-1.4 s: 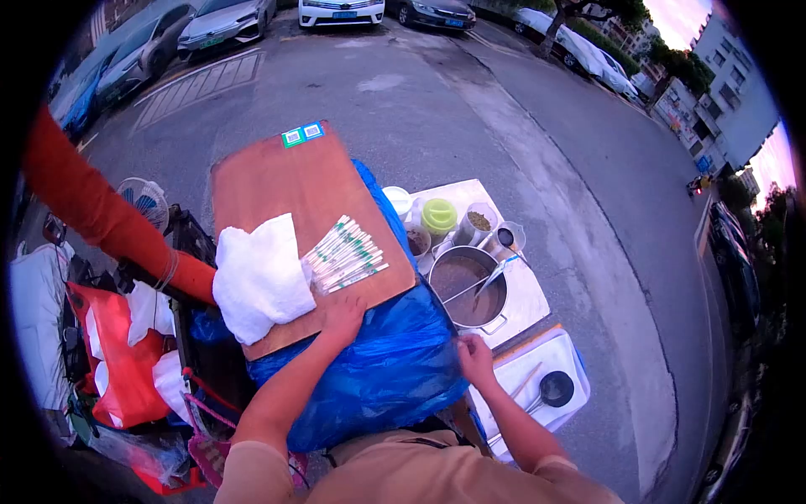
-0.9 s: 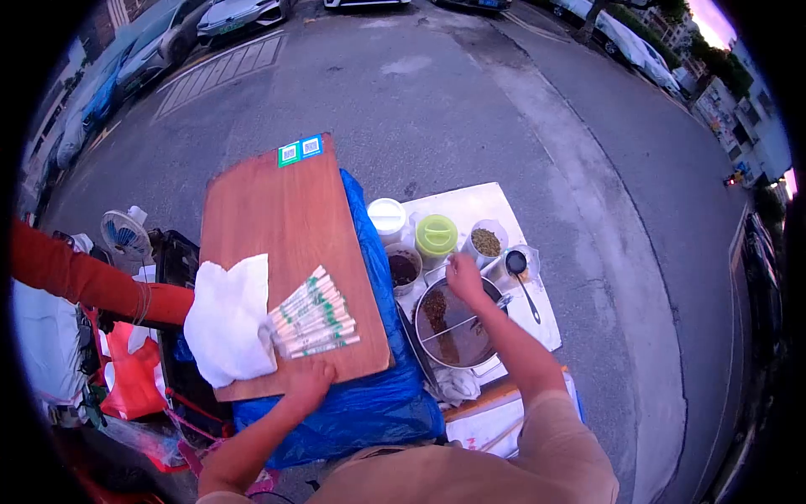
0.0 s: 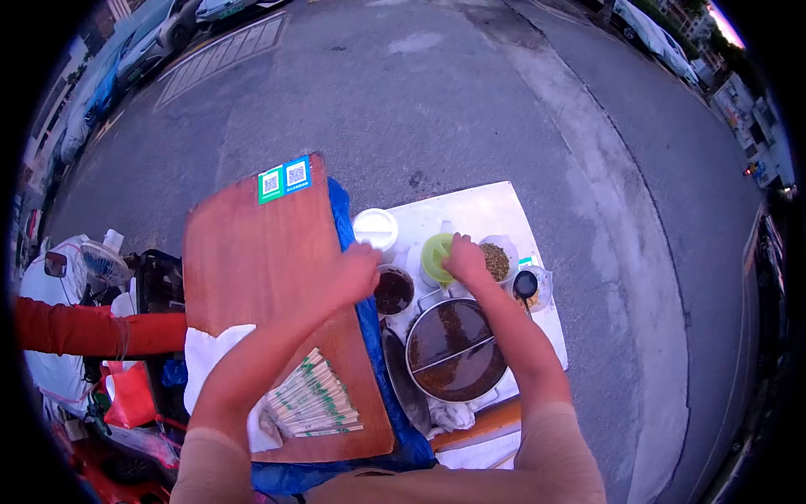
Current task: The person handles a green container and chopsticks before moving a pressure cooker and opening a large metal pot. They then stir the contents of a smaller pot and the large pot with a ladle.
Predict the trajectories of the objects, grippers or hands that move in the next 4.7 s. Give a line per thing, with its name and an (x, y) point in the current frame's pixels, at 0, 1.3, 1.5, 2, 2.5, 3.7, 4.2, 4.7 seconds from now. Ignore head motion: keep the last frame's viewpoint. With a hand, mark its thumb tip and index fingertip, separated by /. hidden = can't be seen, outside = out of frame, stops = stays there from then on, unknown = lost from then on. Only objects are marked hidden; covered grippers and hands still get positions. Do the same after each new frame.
green plastic lid: (440, 257) (450, 253) (460, 255) (524, 273) (547, 352) (315, 463) (299, 464) (245, 499)
white plastic lid: (374, 231) (408, 229) (407, 229) (409, 219) (456, 352) (288, 459) (276, 462) (232, 483)
left hand: (382, 271)/(378, 257) (415, 229)/(405, 210) (410, 232)/(405, 219) (412, 222)/(407, 210) (444, 366)/(444, 345) (267, 450)/(280, 436) (252, 466)/(261, 439) (196, 499)/(204, 469)
right hand: (451, 258)/(461, 238) (463, 252)/(469, 220) (474, 254)/(483, 229) (546, 271)/(525, 260) (562, 366)/(554, 344) (415, 276)/(421, 272) (402, 280)/(405, 275) (290, 403)/(281, 394)

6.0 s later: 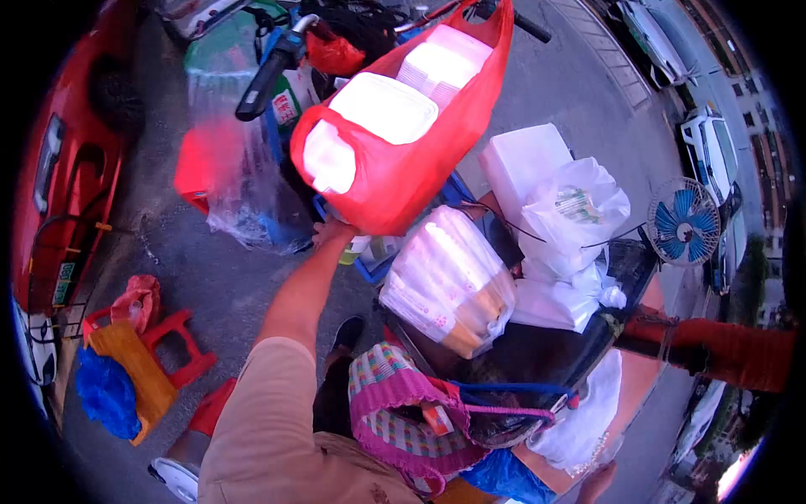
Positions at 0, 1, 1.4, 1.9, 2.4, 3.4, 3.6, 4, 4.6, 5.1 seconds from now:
green plastic lid: (349, 252) (354, 230) hidden hidden hidden hidden hidden hidden hidden hidden
white plastic lid: (360, 243) (378, 244) hidden hidden hidden hidden hidden hidden hidden hidden
pair of disposable chopsticks: hidden (604, 454) outside outside outside (623, 453) (639, 420) hidden hidden hidden
clear chopstick wrapper: hidden hidden outside outside outside (563, 503) (555, 501) outside outside outside
left hand: (360, 224)/(332, 214) (352, 242)/(352, 238) outside/(576, 488) outside outside outside outside outside outside outside
right hand: (610, 463)/(617, 457) (604, 470)/(598, 474) outside/(573, 501) outside outside (626, 455)/(625, 453) (640, 430)/(640, 427) (630, 411)/(631, 408) (638, 444)/(638, 437) outside

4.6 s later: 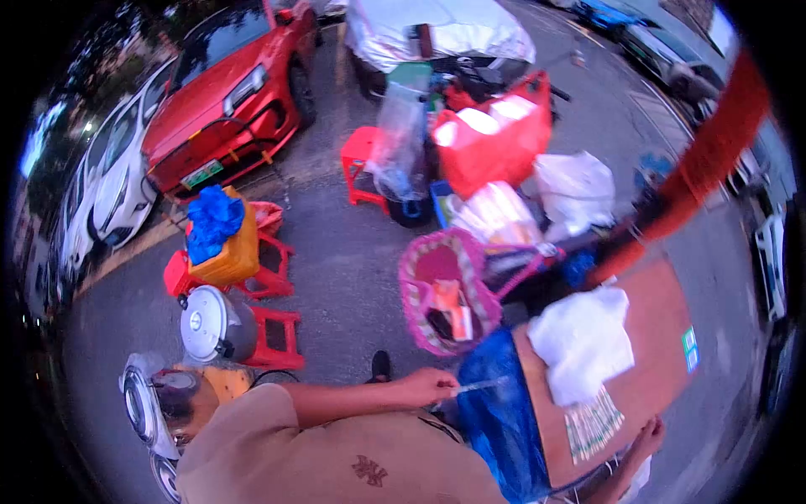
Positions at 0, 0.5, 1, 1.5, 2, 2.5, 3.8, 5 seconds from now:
clear chopstick wrapper: (476, 386) (322, 271) (276, 209) (251, 182) hidden hidden hidden hidden
left hand: (459, 391)/(459, 390) (326, 271)/(331, 271) (274, 204)/(275, 205) (251, 222)/(254, 223) (240, 273)/(244, 273) (282, 240)/(286, 245) (345, 334)/(347, 331) (442, 471)/(446, 470)
right hand: (657, 417)/(657, 415) (318, 271)/(320, 256) (280, 206)/(281, 206) (253, 183)/(253, 183) (248, 183)/(252, 184) (232, 203)/(236, 207) (241, 328)/(245, 329) (308, 452)/(310, 450)

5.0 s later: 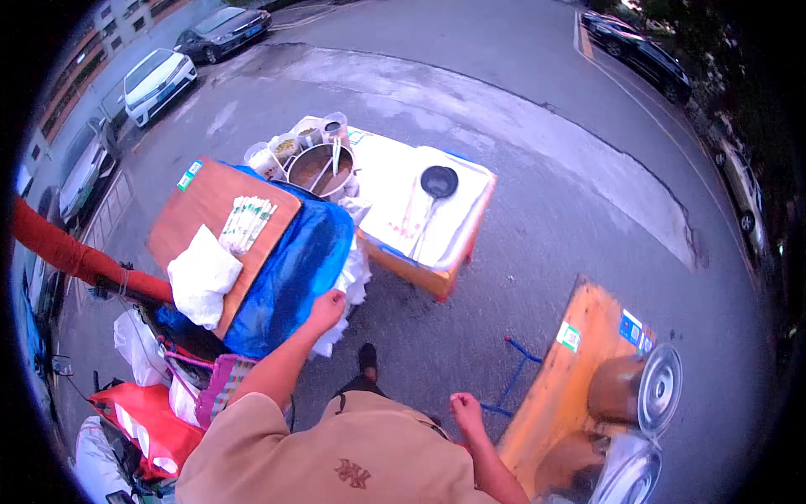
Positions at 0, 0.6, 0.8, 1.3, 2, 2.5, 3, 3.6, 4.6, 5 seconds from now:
small steel ladle: hidden (332, 157) (332, 157) (333, 163) (321, 171) (332, 161) (329, 142) (270, 155) (276, 168) (277, 167)
left hand: (346, 300)/(345, 296) (264, 233)/(262, 234) stops
right hand: (457, 396)/(456, 395) (355, 215)/(358, 219) (337, 176)/(343, 178) (328, 147)/(338, 147) (324, 161)/(324, 162) (342, 166)/(333, 163) (345, 122)/(345, 128) (269, 128)/(271, 135) (276, 150)/(277, 154) (281, 148)/(280, 153)

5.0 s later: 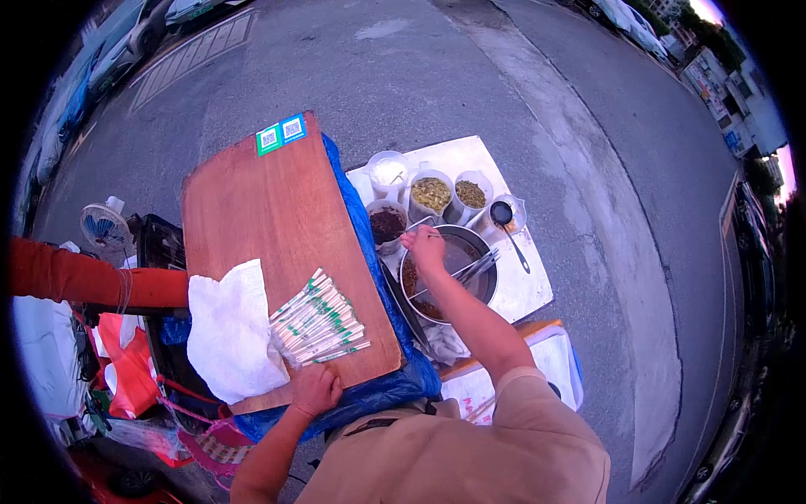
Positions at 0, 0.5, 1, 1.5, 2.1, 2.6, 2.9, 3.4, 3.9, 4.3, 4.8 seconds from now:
small steel ladle: (403, 236) (408, 238) (436, 249) (457, 277) (442, 239) (403, 230) (400, 235) (423, 246) (447, 278) (457, 271) (466, 267)
right hand: (426, 223)/(421, 224) (427, 235)/(423, 232) (472, 266)/(466, 259) (467, 304)/(463, 290) (486, 248)/(479, 244) (427, 211)/(421, 215) (424, 217)/(421, 218) (450, 259)/(446, 251) (462, 288)/(460, 280) (467, 284)/(466, 273) (469, 283)/(469, 274)

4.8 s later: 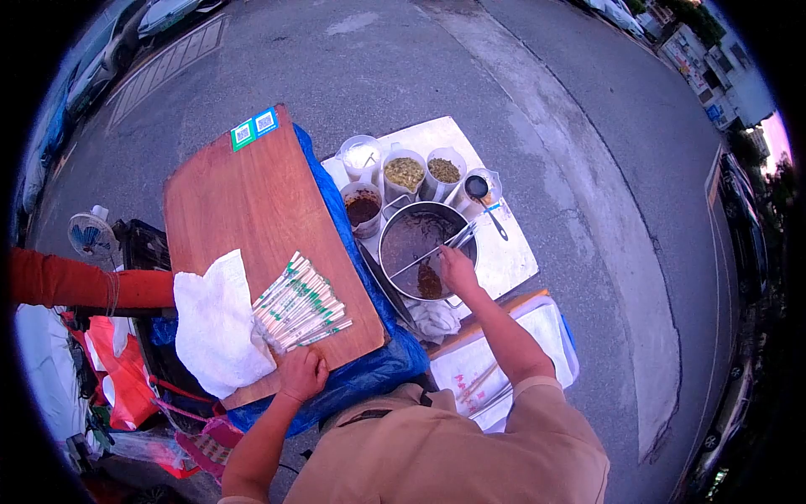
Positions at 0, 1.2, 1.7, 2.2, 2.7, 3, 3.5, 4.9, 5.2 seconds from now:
right hand: (447, 255)/(446, 246) (466, 231)/(463, 231) (431, 383)/(427, 384) unknown

